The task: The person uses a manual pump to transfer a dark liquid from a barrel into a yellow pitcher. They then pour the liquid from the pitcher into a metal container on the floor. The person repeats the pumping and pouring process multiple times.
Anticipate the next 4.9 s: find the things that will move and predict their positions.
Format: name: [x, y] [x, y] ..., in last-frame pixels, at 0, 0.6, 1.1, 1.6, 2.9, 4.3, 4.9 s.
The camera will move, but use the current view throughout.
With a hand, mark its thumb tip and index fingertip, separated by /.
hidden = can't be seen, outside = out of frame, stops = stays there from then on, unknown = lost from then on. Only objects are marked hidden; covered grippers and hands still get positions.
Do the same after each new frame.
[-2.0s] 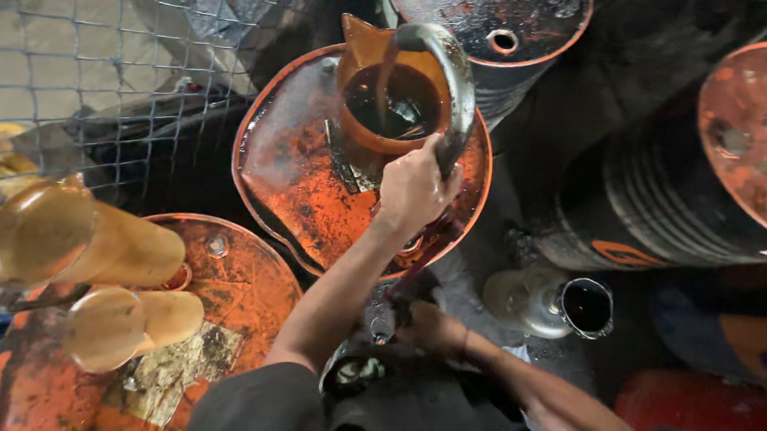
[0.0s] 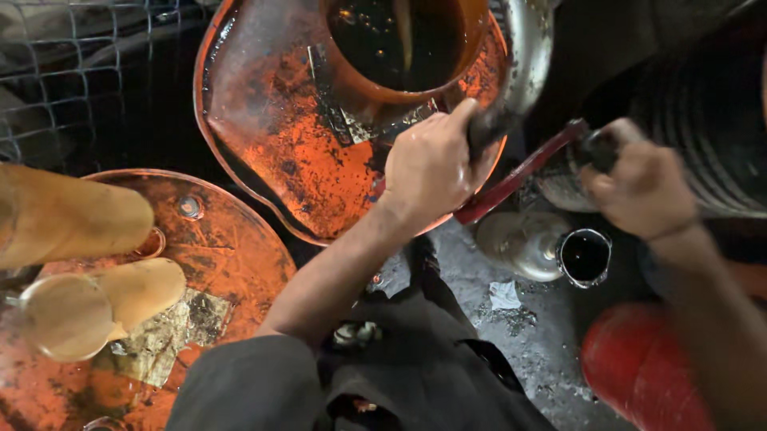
red hand-crank barrel pump with curved metal spout: [485, 134] [461, 107] [488, 124] [475, 118] [467, 131] [470, 125] [476, 115]
left hand: [499, 142]/[476, 124] [483, 118]/[467, 90] [500, 134]/[475, 112] [493, 133]/[475, 105] [486, 144]/[470, 115] [489, 139]/[470, 111] [491, 121]/[477, 88]
right hand: [585, 174]/[591, 155] [403, 292]/[406, 269] [589, 213]/[587, 203] [486, 183]/[474, 198] [467, 218]/[460, 217] [465, 228]/[468, 217] [464, 298]/[464, 295]

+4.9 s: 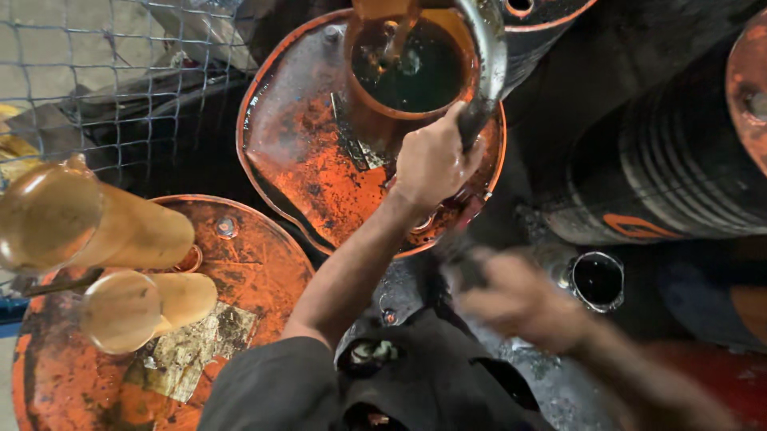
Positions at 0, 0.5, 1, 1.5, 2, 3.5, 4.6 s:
red hand-crank barrel pump with curved metal spout: [470, 132] [478, 159] [464, 141] [466, 125] [456, 136] [406, 157] [432, 146]
left hand: [483, 138]/[469, 113] [485, 161]/[467, 133] [480, 143]/[462, 116] [482, 132]/[467, 107] [474, 140]/[465, 108] [429, 163]/[423, 152] [450, 149]/[438, 131]
right hand: [472, 294]/[472, 292] [547, 203]/[543, 195] [414, 306]/[417, 297] [410, 307]/[422, 294] [437, 310]/[437, 301] [488, 244]/[497, 245] [513, 274]/[513, 261]

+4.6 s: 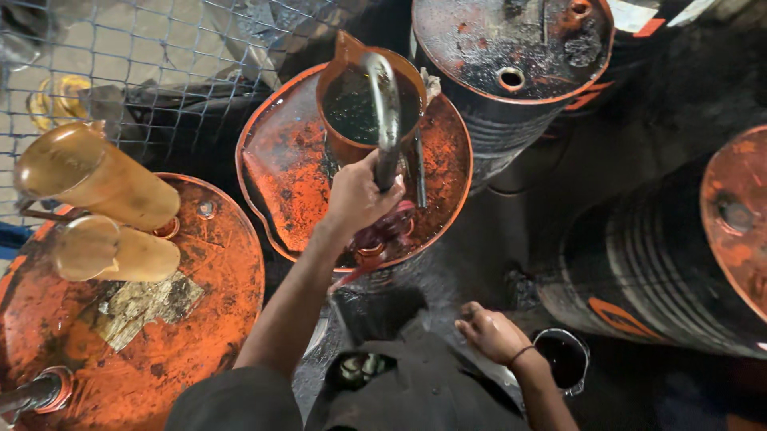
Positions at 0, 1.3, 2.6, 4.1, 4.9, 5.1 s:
red hand-crank barrel pump with curved metal spout: [386, 180] [357, 194] [366, 193] [355, 216] [358, 220] [358, 225]
left hand: [400, 186]/[394, 169] [373, 184]/[351, 178] [390, 208]/[345, 179] [403, 209]/[347, 213] [385, 239]/[334, 204] [382, 241]/[332, 208]
right hand: [460, 324]/[467, 313] [447, 296]/[444, 285] [429, 178]/[417, 182] [395, 155]/[404, 162] [402, 148]/[407, 157] [403, 150]/[410, 160]

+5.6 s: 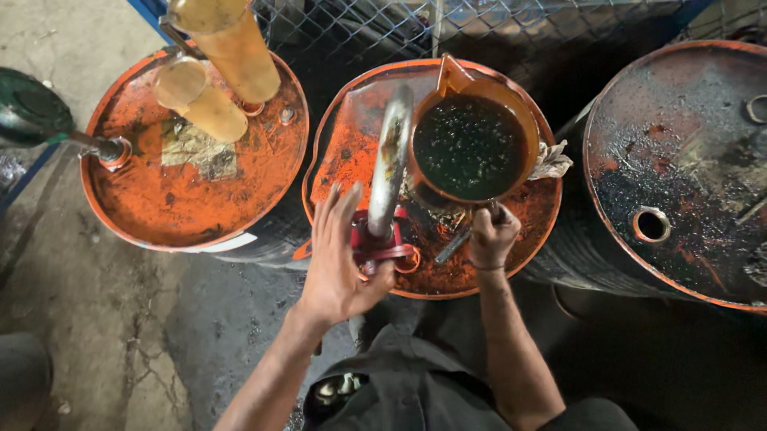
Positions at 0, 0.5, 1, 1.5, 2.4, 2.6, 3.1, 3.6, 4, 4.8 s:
large orange-yellow plastic pitcher: [472, 146] [473, 147] [470, 147] [467, 143] [473, 145] [473, 145] [473, 137] [477, 140] [478, 136] [520, 163]
red hand-crank barrel pump with curved metal spout: [380, 227] [362, 245] [369, 283] [376, 277] [362, 278] stops
left hand: [385, 268]/[357, 190] [391, 234]/[386, 248] [396, 295]/[378, 308] [396, 308]/[378, 284] [468, 308]/[467, 293] [435, 256]/[433, 252] [409, 198]/[427, 193] [394, 184]/[414, 179] [399, 181]/[420, 181] [417, 178]/[449, 168]
right hand: [485, 209]/[479, 221] [489, 201]/[485, 215] [492, 200]/[492, 218] [498, 194]/[493, 209] [479, 209]/[477, 220] [482, 211]/[480, 221] [499, 204]/[489, 205] [505, 206]/[497, 207] [497, 203]/[499, 208] [551, 252]/[550, 254]

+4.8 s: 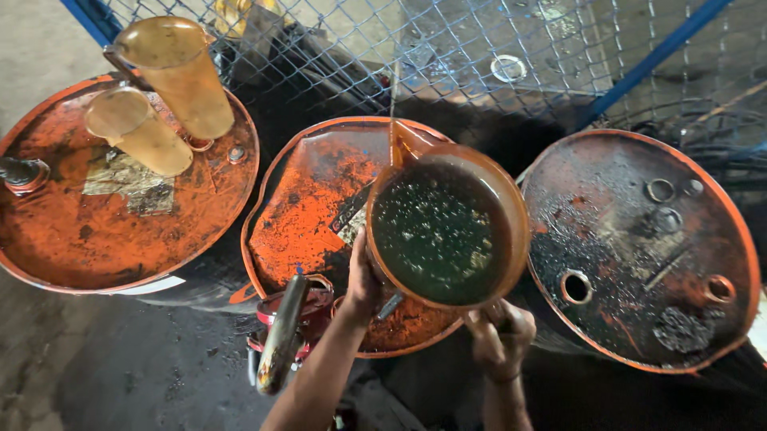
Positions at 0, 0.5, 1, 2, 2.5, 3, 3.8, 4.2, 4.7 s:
large orange-yellow plastic pitcher: [443, 230] [470, 279] [506, 423] outside outside outside outside outside outside
left hand: [360, 230]/[393, 222] [377, 250]/[409, 247] [403, 303]/[437, 318] outside outside outside outside outside outside
right hand: [479, 313]/[478, 315] [501, 391]/[510, 400] outside outside outside outside outside outside outside

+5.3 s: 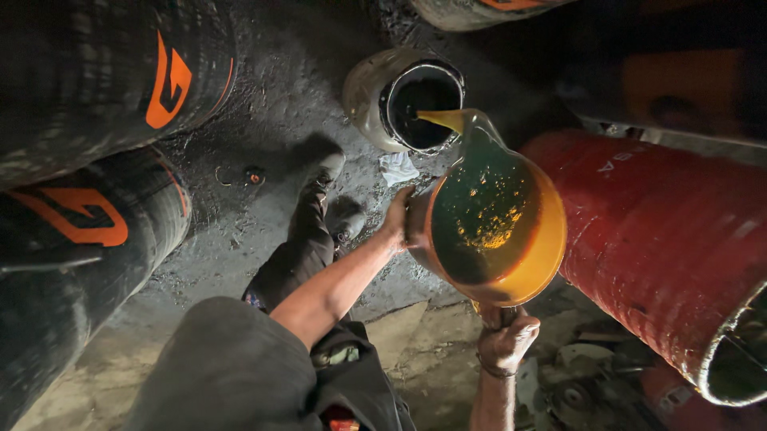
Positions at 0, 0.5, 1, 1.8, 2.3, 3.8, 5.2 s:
large orange-yellow plastic pitcher: [491, 227] [495, 226] [497, 224] [497, 231] [502, 230] [518, 208] [515, 210]
left hand: [412, 184]/[441, 197] [414, 185]/[439, 200] [417, 187]/[444, 201] [416, 194]/[442, 209] [419, 192]/[449, 207] [434, 186]/[466, 200] [432, 193]/[465, 210]
right hand: [539, 322]/[499, 322] [547, 327]/[499, 325] [555, 331]/[505, 327] [560, 339]/[500, 336] [568, 342]/[506, 334] [605, 299]/[553, 309] [605, 296]/[554, 310]

